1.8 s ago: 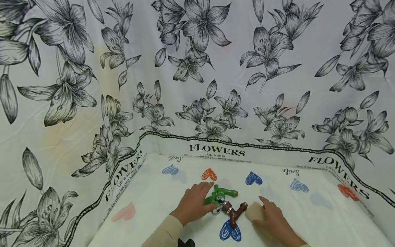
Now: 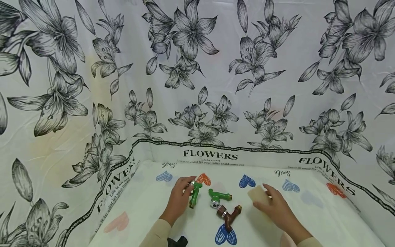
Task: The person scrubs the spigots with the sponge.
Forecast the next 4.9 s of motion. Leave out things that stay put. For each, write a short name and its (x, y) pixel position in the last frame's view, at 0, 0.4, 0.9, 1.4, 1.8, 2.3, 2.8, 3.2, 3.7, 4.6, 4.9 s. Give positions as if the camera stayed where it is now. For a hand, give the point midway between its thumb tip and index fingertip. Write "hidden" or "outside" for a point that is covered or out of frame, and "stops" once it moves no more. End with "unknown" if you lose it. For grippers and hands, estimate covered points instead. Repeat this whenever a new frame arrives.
green spigot: (196, 190) (210, 185) (215, 183) (223, 187) (223, 186) (222, 175) (222, 175) (218, 175) (223, 186) (223, 175) (223, 174)
beige sponge: (259, 199) (250, 189) (227, 189) (235, 181) (235, 181) (223, 190) (224, 189) (226, 185) (235, 180) (225, 191) (226, 191)
left hand: (191, 183) (200, 179) (212, 174) stops
right hand: (254, 193) (243, 182) (221, 185) (228, 177) (229, 178) (217, 189) (217, 190) (221, 184) (229, 178) (218, 192) (219, 191)

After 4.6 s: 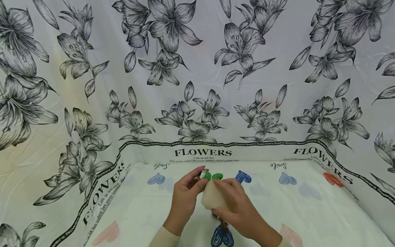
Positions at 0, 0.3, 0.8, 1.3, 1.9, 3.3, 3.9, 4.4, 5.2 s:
green spigot: (213, 178) (213, 177) (215, 191) (209, 180) (207, 180) (209, 182) (210, 181) (214, 186) (212, 185)
beige sponge: (214, 196) (216, 196) (227, 183) (219, 192) (219, 197) (224, 194) (225, 196) (231, 190) (227, 192)
left hand: (202, 174) (203, 175) (205, 179) (204, 175) (204, 179) (202, 182) (202, 181) (206, 184) (205, 183)
right hand: (208, 196) (209, 195) (222, 181) (214, 192) (213, 197) (218, 192) (218, 194) (225, 187) (222, 189)

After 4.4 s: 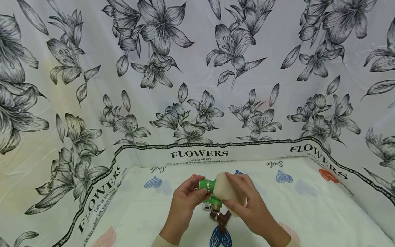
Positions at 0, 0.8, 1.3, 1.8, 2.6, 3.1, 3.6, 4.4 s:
green spigot: (210, 187) (208, 186) (208, 181) (207, 187) (206, 186) (205, 186) (225, 177) (215, 198)
beige sponge: (226, 190) (223, 193) (218, 199) (223, 193) (222, 195) (218, 198) (221, 195) (229, 189)
left hand: (202, 185) (201, 184) (199, 183) (201, 184) (201, 184) (203, 186) (214, 196) (217, 198)
right hand: (220, 188) (217, 190) (211, 199) (217, 191) (215, 194) (213, 196) (215, 193) (222, 183)

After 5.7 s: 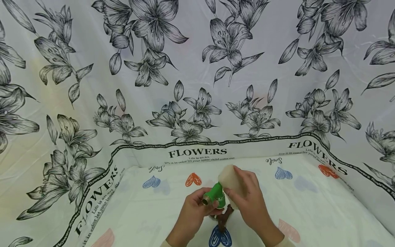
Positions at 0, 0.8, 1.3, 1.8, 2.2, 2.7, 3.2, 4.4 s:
green spigot: (215, 194) (216, 177) (208, 196) (208, 196) (211, 180) (203, 183) (210, 183) (213, 186)
beige sponge: (230, 183) (213, 197) (222, 189) (222, 190) (210, 202) (220, 198) (227, 196) (228, 194)
left hand: (216, 198) (207, 192) (214, 195) (213, 196) (206, 191) (205, 188) (209, 191) (211, 191)
right hand: (225, 179) (206, 196) (216, 186) (215, 186) (203, 201) (212, 191) (218, 186) (220, 186)

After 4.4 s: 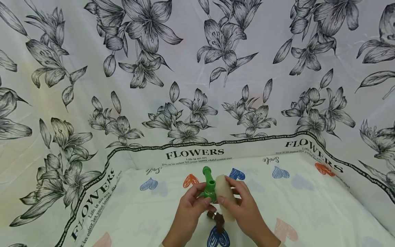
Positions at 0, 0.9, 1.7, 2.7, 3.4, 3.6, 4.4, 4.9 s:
green spigot: (210, 187) (206, 179) (211, 184) (201, 183) (202, 188) (201, 187) stops
beige sponge: (225, 194) (216, 202) (224, 199) (216, 201) (224, 195) (221, 197) (224, 194) (217, 198)
left hand: (207, 192) (204, 189) (208, 191) (198, 184) (200, 188) (199, 187) (199, 190) (196, 187)
right hand: (216, 187) (207, 197) (215, 190) (209, 197) (219, 183) (216, 188) (219, 184) (213, 191)

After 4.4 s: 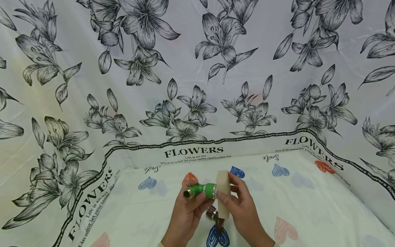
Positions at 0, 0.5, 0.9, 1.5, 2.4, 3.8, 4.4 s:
green spigot: (199, 190) (197, 188) (196, 189) (190, 186) (119, 208) (120, 216) (120, 216)
beige sponge: (223, 193) (216, 198) (217, 196) (211, 198) (246, 187) (257, 193) (252, 200)
left hand: (198, 190) (195, 186) (194, 188) (188, 184) (115, 207) (178, 190) (217, 208)
right hand: (218, 183) (212, 191) (211, 189) (204, 192) (241, 180) (251, 185) (245, 192)

